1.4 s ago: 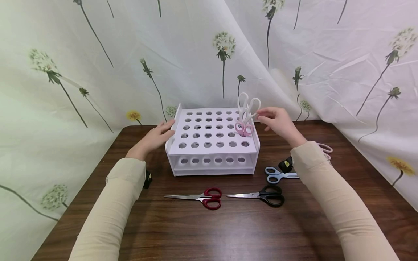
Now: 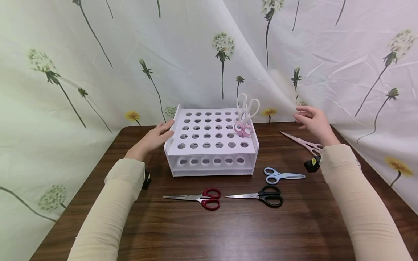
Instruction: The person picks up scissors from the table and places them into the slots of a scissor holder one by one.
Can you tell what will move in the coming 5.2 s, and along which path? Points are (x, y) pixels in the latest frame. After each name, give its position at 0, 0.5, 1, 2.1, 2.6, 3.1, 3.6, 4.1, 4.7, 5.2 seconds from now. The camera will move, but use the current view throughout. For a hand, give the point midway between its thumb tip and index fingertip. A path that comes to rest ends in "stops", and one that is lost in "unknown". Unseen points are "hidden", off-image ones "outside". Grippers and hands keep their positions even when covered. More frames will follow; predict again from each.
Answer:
right hand: (286, 112) (296, 117) (303, 125) (311, 142) (312, 147) (313, 152) (312, 155) (312, 155) (312, 152) (315, 147)

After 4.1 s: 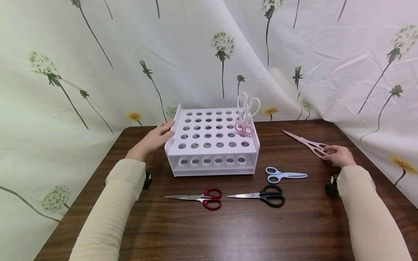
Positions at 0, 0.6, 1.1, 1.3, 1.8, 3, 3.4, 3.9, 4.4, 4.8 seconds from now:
large pale pink scissors: (308, 143) (309, 142) (309, 140) (310, 140) (311, 140) (314, 134) (315, 121) (314, 107) (310, 93) (303, 86)
right hand: (314, 154) (314, 151) (317, 145) (320, 144) (322, 146) (327, 140) (328, 128) (331, 119) (327, 108) (325, 100)

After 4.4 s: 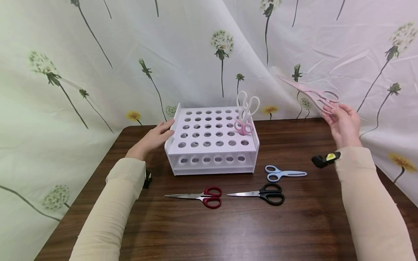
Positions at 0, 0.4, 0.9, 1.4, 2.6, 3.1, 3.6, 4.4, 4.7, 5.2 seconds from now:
large pale pink scissors: (309, 91) (302, 85) (290, 87) (278, 92) (267, 107) (266, 111) (263, 116) (255, 121) (252, 123) (249, 124)
right hand: (326, 106) (324, 98) (318, 91) (311, 85) (293, 84) (289, 86) (280, 90) (265, 98) (260, 100) (254, 105)

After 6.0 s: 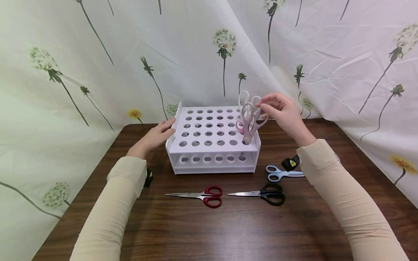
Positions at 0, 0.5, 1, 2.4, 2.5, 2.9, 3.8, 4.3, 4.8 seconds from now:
right hand: (252, 104) (252, 105) (249, 105) (261, 115) (263, 117) (267, 127) (274, 147) (275, 159) (274, 165)

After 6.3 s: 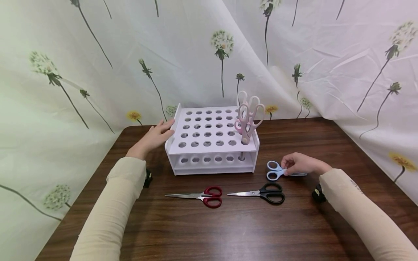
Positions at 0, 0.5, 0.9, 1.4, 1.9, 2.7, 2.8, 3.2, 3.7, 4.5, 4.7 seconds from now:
light blue scissors: (283, 172) (280, 169) (275, 171) (267, 170) (262, 165) (252, 144) (251, 142) (247, 131) (244, 124) (240, 123) (239, 123)
right hand: (275, 172) (271, 170) (268, 172) (261, 172) (252, 167) (241, 143) (240, 141) (239, 131) (236, 123) stops

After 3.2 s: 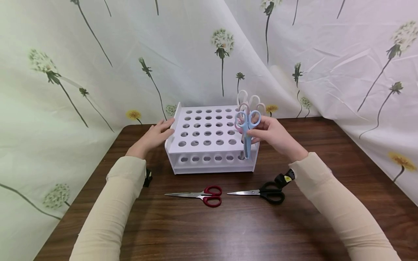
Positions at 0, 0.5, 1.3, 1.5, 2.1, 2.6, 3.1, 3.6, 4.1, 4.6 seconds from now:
light blue scissors: (247, 130) (244, 124) (240, 122) (239, 122) (237, 125) (236, 127) (234, 130) (233, 135) (232, 140) (232, 140)
right hand: (239, 131) (236, 123) (234, 122) (233, 122) (231, 124) (230, 118) (227, 123) (227, 128) stops

